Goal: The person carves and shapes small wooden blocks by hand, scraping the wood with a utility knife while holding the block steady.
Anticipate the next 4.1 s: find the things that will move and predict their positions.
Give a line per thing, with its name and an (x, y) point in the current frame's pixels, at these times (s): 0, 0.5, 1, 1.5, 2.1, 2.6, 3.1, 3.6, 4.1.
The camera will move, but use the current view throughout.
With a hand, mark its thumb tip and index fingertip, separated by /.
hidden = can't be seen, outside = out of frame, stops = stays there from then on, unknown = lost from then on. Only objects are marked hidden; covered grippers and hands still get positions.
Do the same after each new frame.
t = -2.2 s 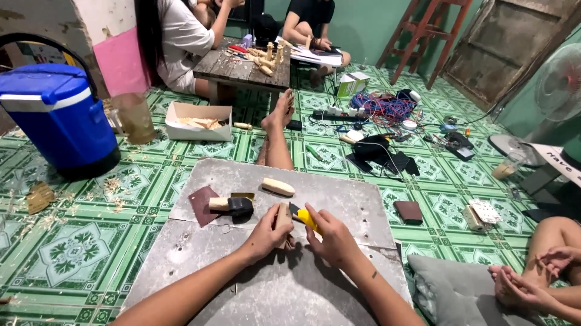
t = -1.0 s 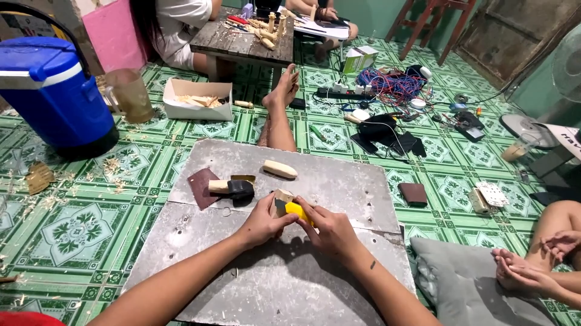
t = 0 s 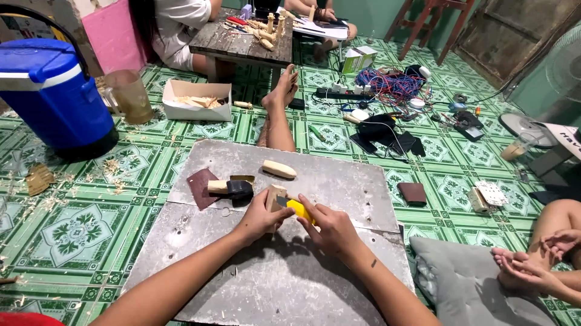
rectangular wooden block: (275, 198) (277, 201) (274, 203) (278, 199) (276, 200) (275, 199) (273, 197) (263, 189) (267, 197)
yellow utility knife: (298, 209) (293, 212) (298, 202) (294, 213) (297, 207) (298, 205) (303, 203) (299, 210) (322, 195)
left hand: (296, 210)/(282, 200) (296, 219)/(286, 207) (297, 206)/(283, 207) (298, 222)/(289, 205) (297, 214)/(287, 204) (298, 208)/(283, 203) (291, 203)/(284, 193) (279, 185)/(274, 175) (273, 186)/(277, 178)
right hand: (300, 219)/(297, 194) (298, 222)/(294, 199) (301, 214)/(302, 189) (297, 222)/(291, 198) (300, 217)/(295, 196) (300, 216)/(299, 195) (304, 214)/(303, 191) (303, 220)/(298, 198) (316, 205)/(314, 190)

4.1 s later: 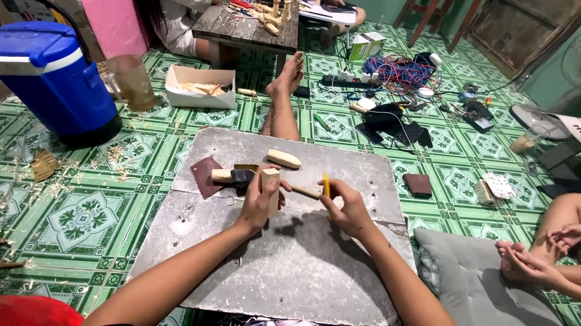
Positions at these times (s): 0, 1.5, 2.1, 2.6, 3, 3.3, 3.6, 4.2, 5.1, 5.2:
rectangular wooden block: (271, 187) (293, 190) (285, 184) (287, 190) (290, 190) (289, 191) stops
yellow utility knife: (326, 187) (323, 188) (320, 193) (309, 202) (303, 209) (302, 209) (303, 209) stops
left hand: (276, 177)/(281, 168) (295, 199)/(285, 176) (282, 177)/(285, 170) (285, 198)/(293, 175) (299, 223)/(288, 175) (304, 223)/(294, 171) (304, 220)/(297, 170) (304, 217)/(297, 166) stops
right hand: (320, 197)/(318, 182) (328, 196)/(320, 182) (320, 202)/(313, 183) (311, 210)/(305, 190) (306, 219)/(298, 197) (306, 220)/(298, 198) (306, 219)/(298, 197) (306, 218)/(301, 197) stops

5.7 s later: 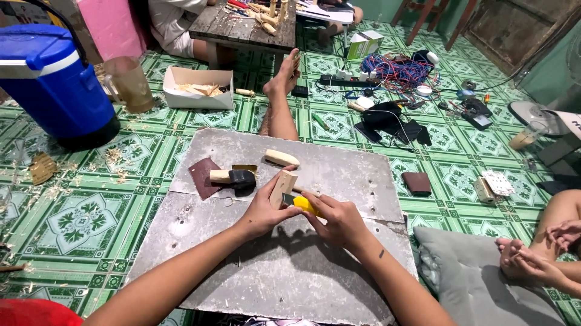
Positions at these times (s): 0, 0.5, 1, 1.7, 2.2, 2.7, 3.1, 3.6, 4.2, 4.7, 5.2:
yellow utility knife: (303, 204) (302, 201) (302, 204) (302, 198) (302, 205) (300, 205) (300, 205) (302, 202) (301, 204) (331, 173) (309, 197)
left hand: (304, 212)/(295, 166) (303, 211)/(293, 168) (296, 212)/(290, 186) (302, 199)/(287, 190) (304, 214)/(284, 178) (303, 211)/(290, 179) (306, 211)/(292, 180) (303, 208)/(292, 190) (305, 212)/(293, 189) (298, 191)/(284, 186) (293, 205)/(293, 183)
right hand: (306, 212)/(301, 192) (305, 210)/(301, 189) (305, 212)/(299, 190) (304, 208)/(302, 186) (304, 213)/(299, 192) (303, 213)/(297, 191) (302, 213)/(296, 189) (304, 211)/(299, 188) (304, 213)/(298, 191) (326, 181)/(332, 169) (309, 207)/(304, 186)

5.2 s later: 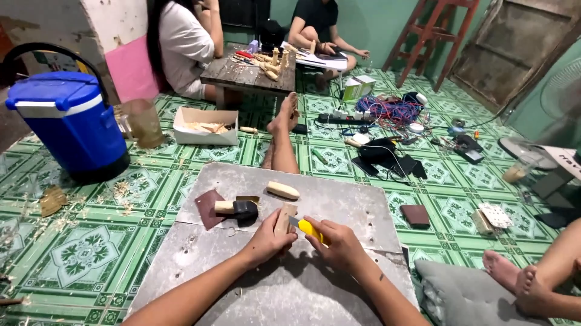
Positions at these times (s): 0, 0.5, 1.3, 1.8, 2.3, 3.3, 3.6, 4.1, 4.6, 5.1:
rectangular wooden block: (285, 219) (286, 219) (287, 225) (295, 238) (292, 238) (288, 226) (287, 229) (288, 236) (291, 232) (292, 230)
yellow utility knife: (309, 228) (301, 235) (336, 206) (316, 234) (319, 237) (329, 230) (317, 235) (310, 233) stops
left hand: (294, 237)/(293, 215) (298, 243)/(288, 210) (304, 239)/(294, 222) (296, 249)/(297, 221) (296, 247)/(303, 228) (294, 222)/(295, 213) (290, 224)/(297, 215) (293, 235)/(301, 224) (297, 236)/(302, 228) (300, 241)/(302, 227)
right hand: (309, 238)/(304, 218) (303, 245)/(298, 223) (333, 215)/(336, 199) (311, 243)/(306, 217) (311, 243)/(306, 224) (331, 240)/(320, 225) (324, 245)/(311, 229) (313, 242)/(307, 219) stops

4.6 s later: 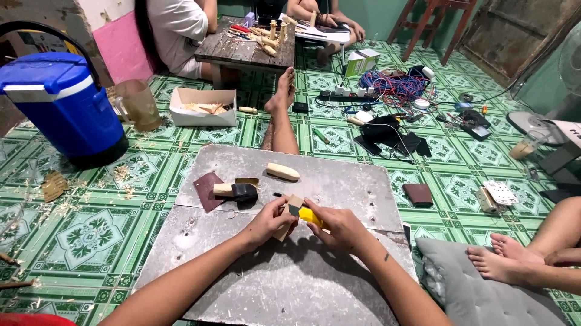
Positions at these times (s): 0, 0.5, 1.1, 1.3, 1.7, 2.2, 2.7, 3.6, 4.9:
rectangular wooden block: (290, 213) (290, 210) (290, 210) (290, 210) (289, 209) (286, 207) (282, 203) (282, 205) (283, 199)
yellow utility knife: (308, 215) (308, 215) (307, 216) (307, 217) (307, 217) (303, 214) (303, 209) (320, 195) (296, 214)
left hand: (296, 217)/(300, 208) (299, 221)/(301, 208) (297, 222)/(301, 208) (297, 222)/(301, 208) (298, 224)/(301, 208) (304, 220)/(299, 207) (306, 211)/(293, 205) (300, 212)/(291, 208) (292, 218)/(293, 204)
right hand: (310, 225)/(305, 199) (310, 226)/(304, 201) (310, 226)/(303, 205) (310, 226)/(303, 205) (310, 226)/(303, 207) (306, 225)/(299, 201) (303, 220)/(301, 194) (321, 204)/(321, 180) (299, 223)/(295, 198)

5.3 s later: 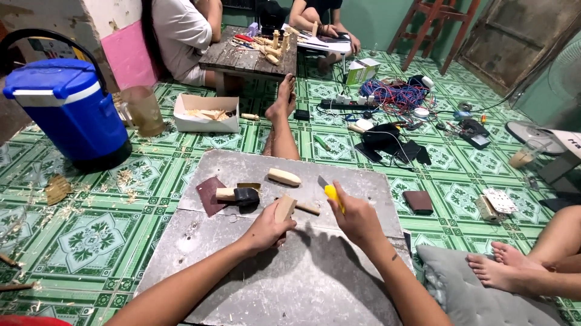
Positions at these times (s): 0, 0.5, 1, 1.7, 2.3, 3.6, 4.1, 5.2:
yellow utility knife: (332, 193) (303, 218) (305, 216) (303, 218) (300, 219) (312, 213) (347, 189) (305, 225)
left hand: (292, 221)/(292, 211) (294, 225)/(296, 212) (295, 226)/(296, 212) (295, 225)/(296, 212) (293, 225)/(295, 210) (294, 222)/(292, 210) (300, 234)/(300, 219) (295, 233)/(294, 195)
right hand: (332, 202)/(334, 181) (304, 226)/(302, 202) (314, 218)/(314, 195) (305, 226)/(302, 201) (302, 228)/(300, 202) (314, 221)/(312, 198) (344, 197)/(348, 178) (306, 232)/(299, 211)

